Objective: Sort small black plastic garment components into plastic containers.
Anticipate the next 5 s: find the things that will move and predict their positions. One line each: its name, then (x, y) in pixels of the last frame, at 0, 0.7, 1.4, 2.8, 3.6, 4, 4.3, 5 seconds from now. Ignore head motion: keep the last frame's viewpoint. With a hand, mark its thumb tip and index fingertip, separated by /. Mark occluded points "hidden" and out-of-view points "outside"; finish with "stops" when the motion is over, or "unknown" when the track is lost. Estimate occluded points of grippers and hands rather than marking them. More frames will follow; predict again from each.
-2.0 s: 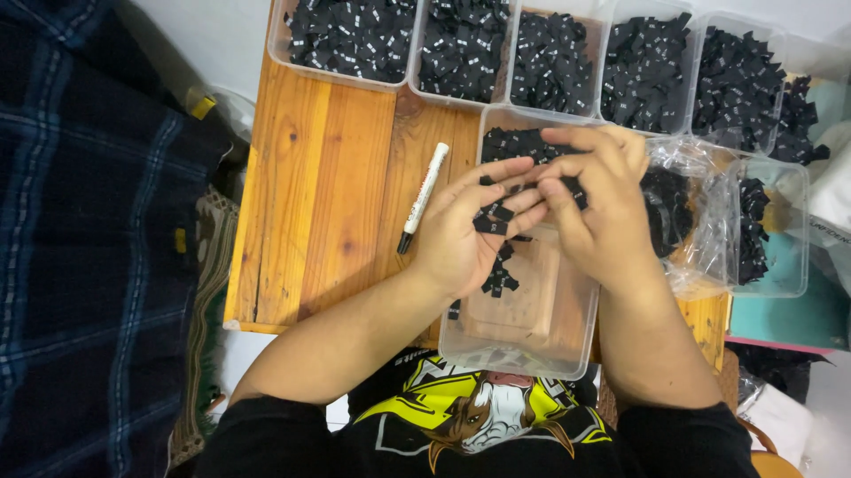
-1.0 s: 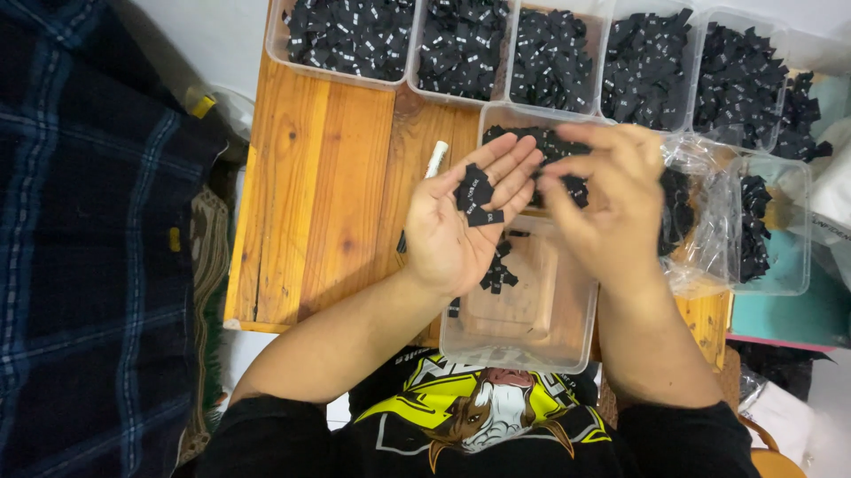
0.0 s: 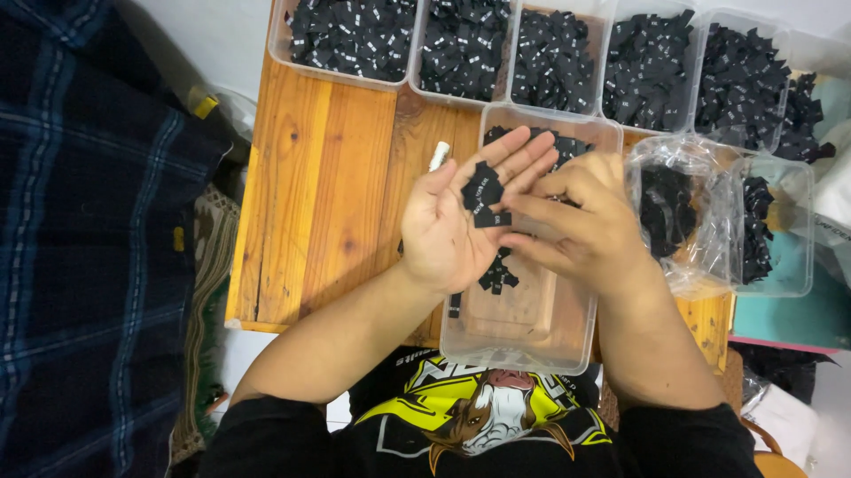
bunch of small black garment labels: (484, 195) (486, 195) (490, 195) (486, 192) (485, 191) (464, 180) (460, 173) (460, 171)
single black garment label: (497, 219) (496, 220) (498, 215) (539, 184) (544, 169) (596, 149) (593, 150) (584, 151)
left hand: (453, 159)/(526, 135) (453, 159)/(528, 134) (460, 164)/(532, 137) (456, 161)/(529, 134) (457, 159)/(528, 132) (432, 150)/(508, 120) (434, 141)/(509, 127) (431, 139)/(504, 129)
right hand: (501, 244)/(510, 202) (503, 231)/(509, 210) (506, 222)/(508, 213) (547, 182)/(553, 186) (556, 168)/(558, 175) (605, 157)/(604, 160) (603, 157)/(603, 157) (591, 159)/(593, 159)

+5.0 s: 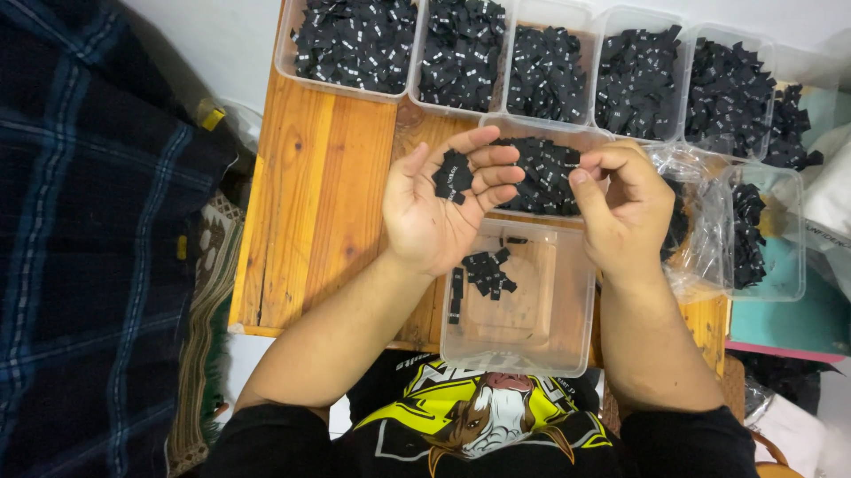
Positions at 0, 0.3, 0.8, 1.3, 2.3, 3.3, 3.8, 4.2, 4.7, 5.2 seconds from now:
single black garment label: (572, 158) (569, 161) (570, 160) (569, 159) (584, 143) (550, 149) (547, 153) (543, 166) (546, 169) (525, 224)
left hand: (425, 147)/(494, 137) (424, 147)/(491, 140) (425, 150)/(493, 144) (419, 150)/(485, 133) (411, 147)/(475, 136) (416, 150)/(479, 143) (408, 150)/(469, 141) (419, 145)/(481, 143) stops
right hand: (579, 166)/(580, 165) (579, 167)/(580, 167) (581, 167)/(580, 170) (573, 167)/(577, 171) (590, 154)/(589, 158) (560, 161)/(557, 161) (556, 161)/(554, 163) (556, 163)/(551, 163) (558, 164)/(554, 166) (549, 172)/(548, 173)

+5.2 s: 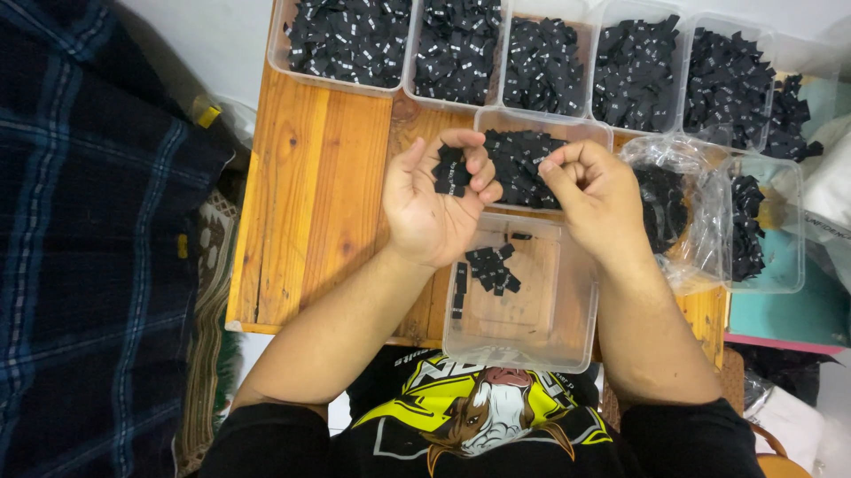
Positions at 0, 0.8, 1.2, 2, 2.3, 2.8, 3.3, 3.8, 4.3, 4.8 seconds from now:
bunch of small black garment labels: (451, 171) (452, 170) (453, 170) (486, 183) (486, 182) (479, 183) (483, 181) (494, 181) (492, 184) (485, 183)
single black garment label: (523, 217) (492, 301) stops
left hand: (418, 144)/(476, 138) (418, 142)/(476, 137) (417, 142)/(478, 134) (452, 153)/(521, 140) (451, 153)/(516, 139) (446, 156)/(503, 139) (445, 153)/(504, 138) (504, 204)/(521, 140) (481, 193)/(518, 137) (475, 178)/(515, 135)
right hand: (548, 164)/(546, 165) (545, 176)/(546, 175) (542, 176)/(550, 173) (491, 208)/(502, 202) (493, 205)/(503, 202) (518, 194)/(524, 172) (534, 185)/(543, 180) (536, 182)/(542, 172) (504, 205)/(516, 197) (536, 181)/(548, 183)

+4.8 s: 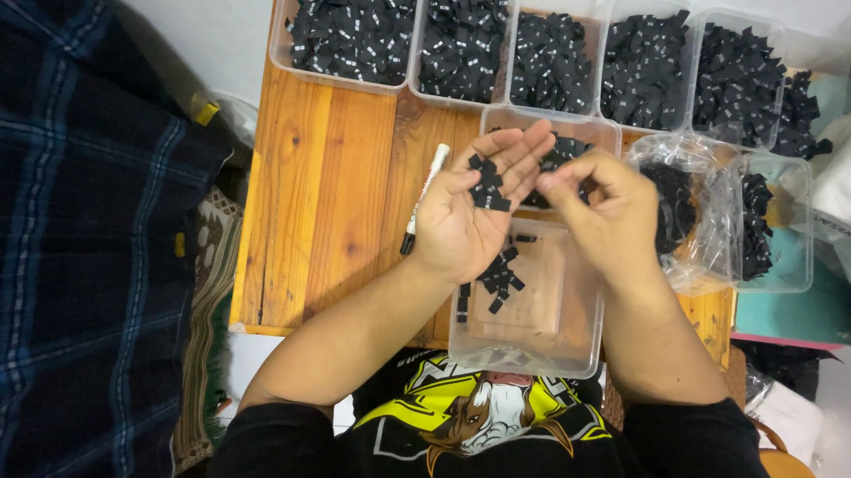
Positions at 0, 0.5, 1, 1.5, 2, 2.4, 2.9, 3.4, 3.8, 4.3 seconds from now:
left hand: (477, 178)/(517, 134) (471, 173)/(522, 132) (465, 169)/(521, 133) (475, 171)/(539, 141) (470, 162)/(538, 136) (464, 158)/(534, 137) (460, 158)/(528, 132) (477, 161)/(544, 140) (461, 158)/(527, 128) (469, 154)/(537, 132)
right hand: (539, 180)/(550, 183) (493, 217)/(506, 200) (539, 181)/(559, 173) (514, 210)/(525, 207) (511, 208)/(538, 195) (515, 203)/(520, 191) (555, 166)/(580, 185) (515, 204)/(526, 198) (571, 156)/(577, 142) (508, 210)/(524, 198)

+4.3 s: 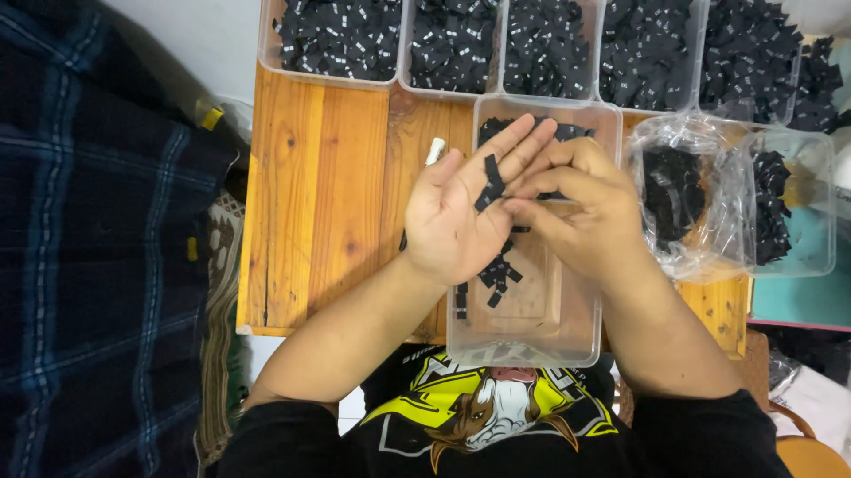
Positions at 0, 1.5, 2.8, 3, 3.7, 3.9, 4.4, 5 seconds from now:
cluster of small black garment labels: (499, 272) (499, 272) (499, 272) (499, 272) (499, 272) (499, 272) (499, 272) (465, 263)
nearly empty clear plastic container: (524, 289) (524, 289) (524, 289) (524, 289) (524, 289) (524, 289) (524, 289) (503, 280)
left hand: (458, 149)/(530, 122) (457, 151)/(532, 121) (443, 147)/(518, 112) (446, 144)/(521, 115) (461, 163)/(526, 112) (465, 166)/(530, 110) (455, 147)/(490, 137) (486, 209)/(485, 197)
right hand: (504, 204)/(519, 191) (520, 185)/(524, 176) (562, 147)/(568, 160) (549, 151)/(560, 147) (506, 188)/(509, 171) (509, 186)/(511, 179) (511, 208)/(509, 206) (498, 295)/(458, 255)

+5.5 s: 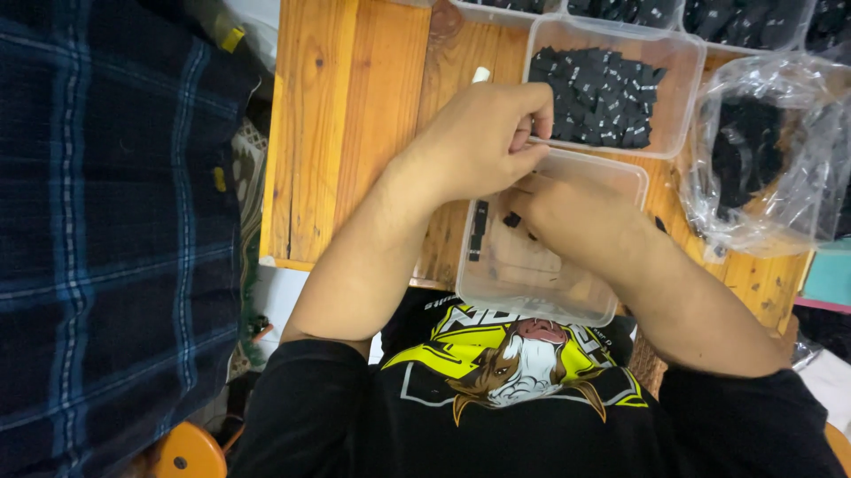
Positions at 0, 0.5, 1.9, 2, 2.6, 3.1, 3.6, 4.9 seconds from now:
cluster of small black garment labels: (516, 219) (636, 172) (605, 149) (606, 146) (599, 151) (604, 156) (595, 154) (585, 156)
nearly empty clear plastic container: (551, 235) (571, 238) stops
left hand: (534, 150)/(534, 143) (576, 95)/(615, 100) (537, 76)/(617, 92) (530, 72)/(618, 90) (517, 69)/(618, 84) (522, 77)/(618, 87) (517, 85)/(612, 90) (501, 61)/(621, 87)
right hand: (541, 213)/(514, 197) (586, 156)/(583, 161) (671, 74)/(685, 91) (671, 73)/(683, 86) (604, 132)/(620, 99) (652, 98)/(647, 98) (570, 154)/(588, 126) (565, 169)/(594, 125)

